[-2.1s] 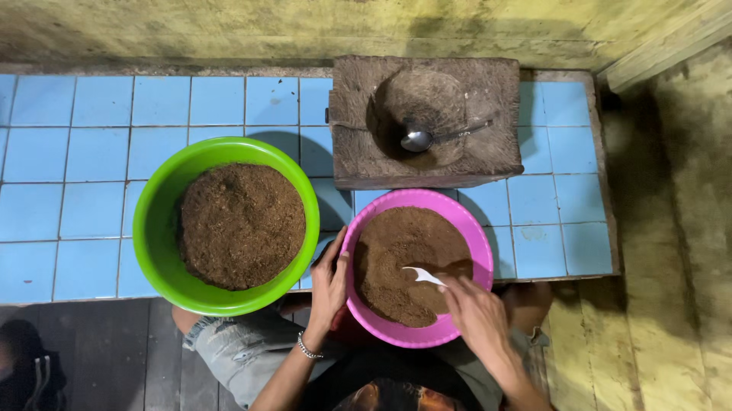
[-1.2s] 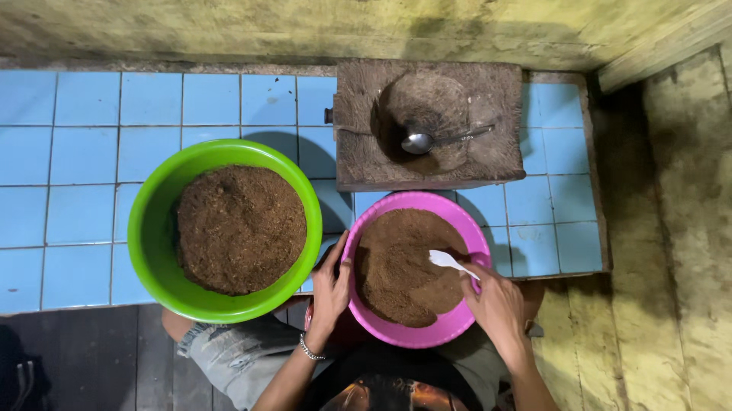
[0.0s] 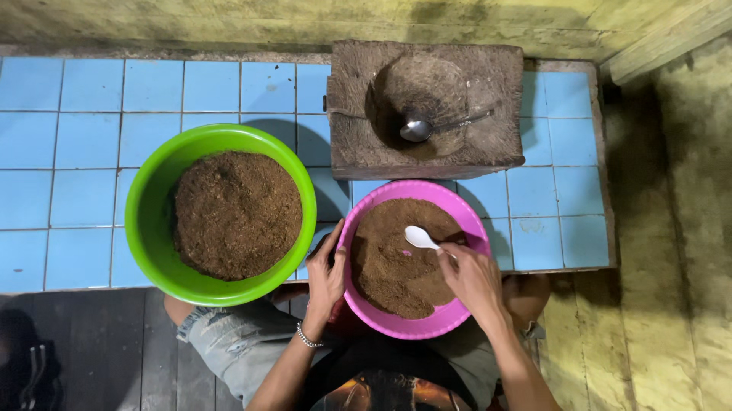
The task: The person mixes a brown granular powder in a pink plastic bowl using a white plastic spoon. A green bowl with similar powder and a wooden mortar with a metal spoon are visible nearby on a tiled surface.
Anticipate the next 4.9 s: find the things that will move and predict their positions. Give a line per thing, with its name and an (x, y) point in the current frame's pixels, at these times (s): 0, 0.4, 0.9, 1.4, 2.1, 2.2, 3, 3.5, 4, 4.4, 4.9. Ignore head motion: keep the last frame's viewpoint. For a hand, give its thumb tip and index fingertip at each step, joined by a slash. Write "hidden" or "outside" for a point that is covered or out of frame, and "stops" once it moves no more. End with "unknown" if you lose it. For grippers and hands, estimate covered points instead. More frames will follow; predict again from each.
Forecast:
white plastic spoon: (427, 241) (414, 254) (463, 298) (408, 269) (428, 252) (456, 217) (395, 252) (389, 223) (381, 243) (399, 221) (392, 234)
right hand: (441, 261)/(435, 256) (430, 272)/(423, 264) (478, 302)/(476, 295) (415, 281)/(411, 277) (447, 262)/(438, 257) (467, 232)/(463, 232) (415, 254)/(411, 257) (411, 236)/(405, 236) (403, 248)/(393, 250) (412, 234)/(406, 235) (410, 242)/(403, 246)

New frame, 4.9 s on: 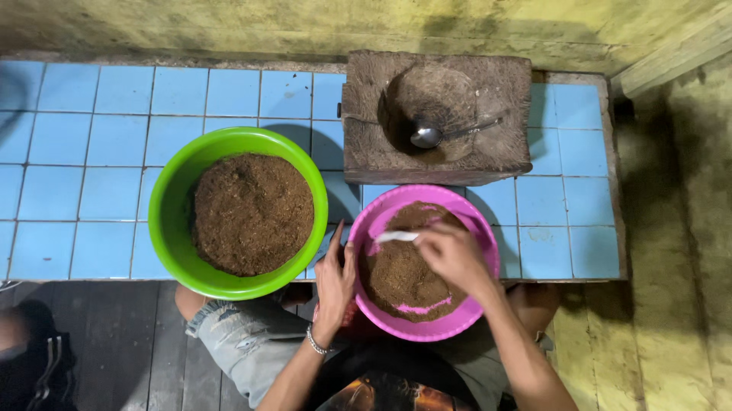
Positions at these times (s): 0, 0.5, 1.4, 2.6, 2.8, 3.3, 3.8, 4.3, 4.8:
white plastic spoon: (400, 236) (446, 215) (461, 227) (410, 229) (424, 219) (458, 220) (458, 216) (407, 235) (409, 235)
left hand: (347, 247)/(342, 221) (370, 239)/(357, 214) (351, 247)/(347, 217) (354, 263)/(351, 227) (356, 258)/(349, 228) (366, 227)/(373, 205) (354, 247)/(355, 214) (354, 252)/(342, 227) (360, 230)/(370, 206)
right hand: (418, 244)/(411, 248) (460, 232)/(455, 231) (469, 252)/(465, 249) (428, 241)/(421, 240) (440, 236)/(435, 234) (467, 243)/(461, 237) (470, 240)/(462, 237) (427, 244)/(422, 238) (430, 248)/(420, 247)

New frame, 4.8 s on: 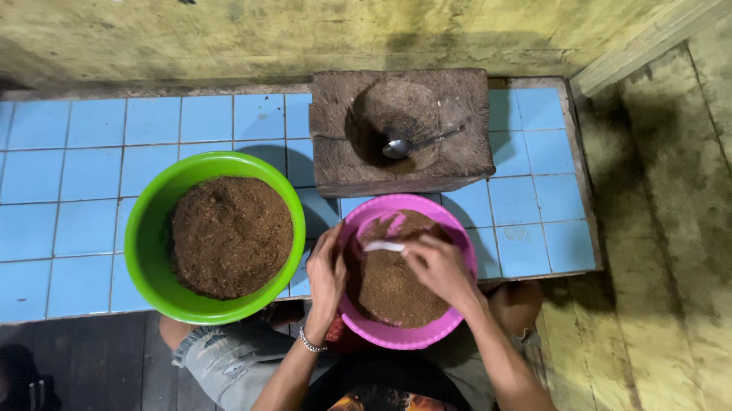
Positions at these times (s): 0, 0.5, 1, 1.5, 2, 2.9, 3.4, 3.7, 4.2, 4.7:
white plastic spoon: (387, 245) (409, 223) (433, 248) (417, 253) (434, 244) (403, 222) (392, 224) (406, 218) (397, 221) (449, 235)
left hand: (338, 244)/(346, 219) (335, 265)/(333, 236) (343, 234)/(351, 219) (334, 270)/(331, 238) (344, 244)/(331, 218) (338, 252)/(338, 225) (337, 255)/(336, 226) (339, 255)/(336, 226) (337, 253)/(334, 230) (335, 264)/(327, 238)
right hand: (408, 257)/(398, 256) (424, 240)/(418, 239) (446, 267)/(438, 262) (437, 281)/(430, 280) (448, 260)/(442, 256) (421, 238)/(414, 232) (407, 240)/(402, 238) (418, 235)/(413, 233) (414, 237)/(408, 235) (461, 251)/(462, 244)

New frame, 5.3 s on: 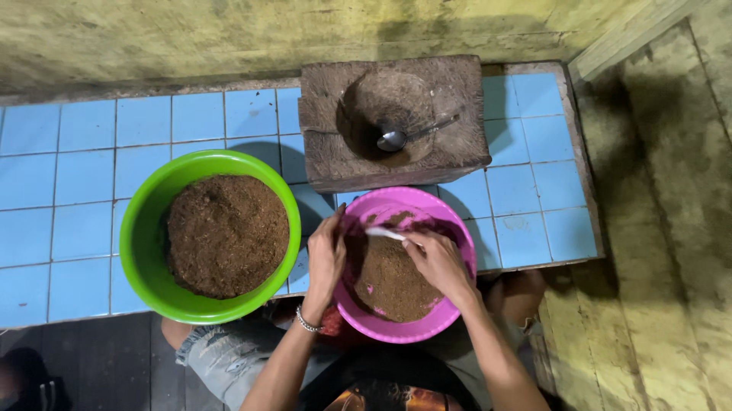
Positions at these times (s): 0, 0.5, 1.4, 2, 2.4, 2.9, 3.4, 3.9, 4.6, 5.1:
white plastic spoon: (387, 233) (415, 226) (424, 216) (435, 212) (416, 219) (429, 210) (423, 212) (422, 210) (385, 231) (393, 239)
left hand: (339, 228)/(347, 206) (331, 239)/(328, 217) (339, 248)/(325, 223) (347, 246)/(346, 216) (347, 241)/(338, 220) (342, 251)/(339, 230) (352, 226)/(359, 208) (337, 250)/(331, 224) (339, 238)/(342, 216) (350, 238)/(330, 214)
right hand: (407, 253)/(400, 248) (432, 239)/(425, 238) (435, 234)/(430, 232) (444, 233)/(440, 229) (429, 238)/(423, 233) (441, 227)/(436, 224) (437, 229)/(431, 230) (432, 225)/(430, 221) (406, 240)/(396, 238) (412, 250)/(403, 249)

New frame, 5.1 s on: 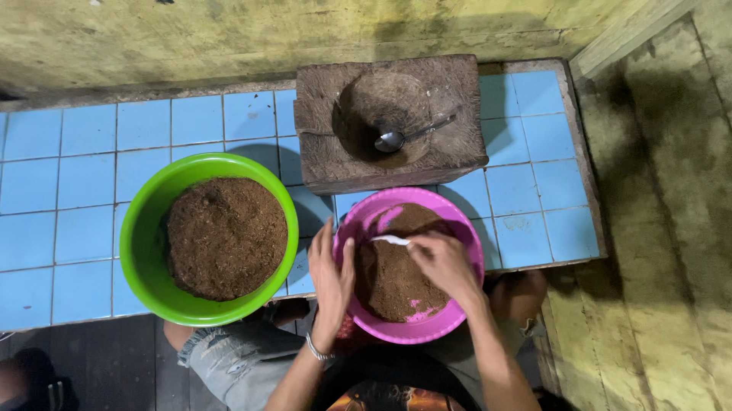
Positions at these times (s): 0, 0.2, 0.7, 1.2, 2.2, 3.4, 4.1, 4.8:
white plastic spoon: (392, 240) (428, 210) (416, 211) (373, 234) (382, 238) (374, 241) (431, 220) (391, 234)
left hand: (348, 240)/(329, 216) (348, 232)/(346, 213) (346, 248)/(334, 226) (338, 245)/(335, 218) (343, 249)/(329, 227) (339, 254)/(341, 230) (336, 264)/(336, 233) (343, 239)/(343, 220)
right hand: (411, 251)/(402, 250) (436, 229)/(433, 228) (428, 226)/(423, 228) (394, 243)/(386, 243) (405, 245)/(398, 246) (397, 250)/(389, 251) (440, 241)/(438, 245) (414, 246)/(406, 245)

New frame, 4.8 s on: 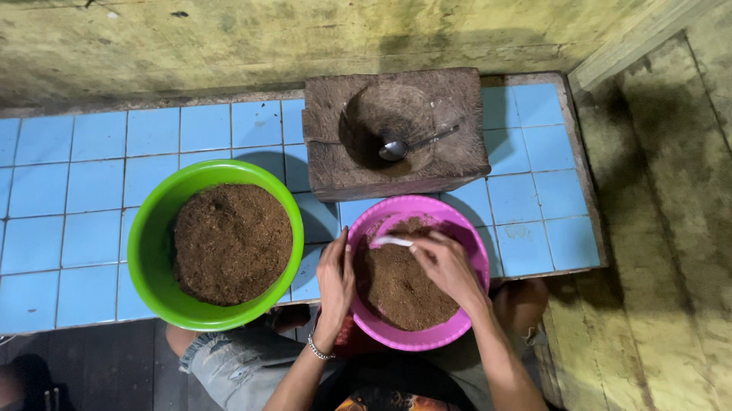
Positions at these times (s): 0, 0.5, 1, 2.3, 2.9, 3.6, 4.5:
white plastic spoon: (395, 241) (407, 223) (423, 226) (385, 268) (438, 232) (416, 260) (437, 292)
left hand: (347, 245)/(348, 226) (347, 246)/(348, 227) (346, 260)/(345, 240) (345, 247)/(345, 227) (357, 239)/(350, 216) (347, 263)/(334, 240) (334, 262)/(332, 239)
right hand: (417, 253)/(409, 252) (425, 236)/(421, 233) (432, 245)/(427, 245) (405, 272)/(402, 272) (449, 245)/(447, 243) (425, 273)/(419, 271) (446, 302)/(449, 309)

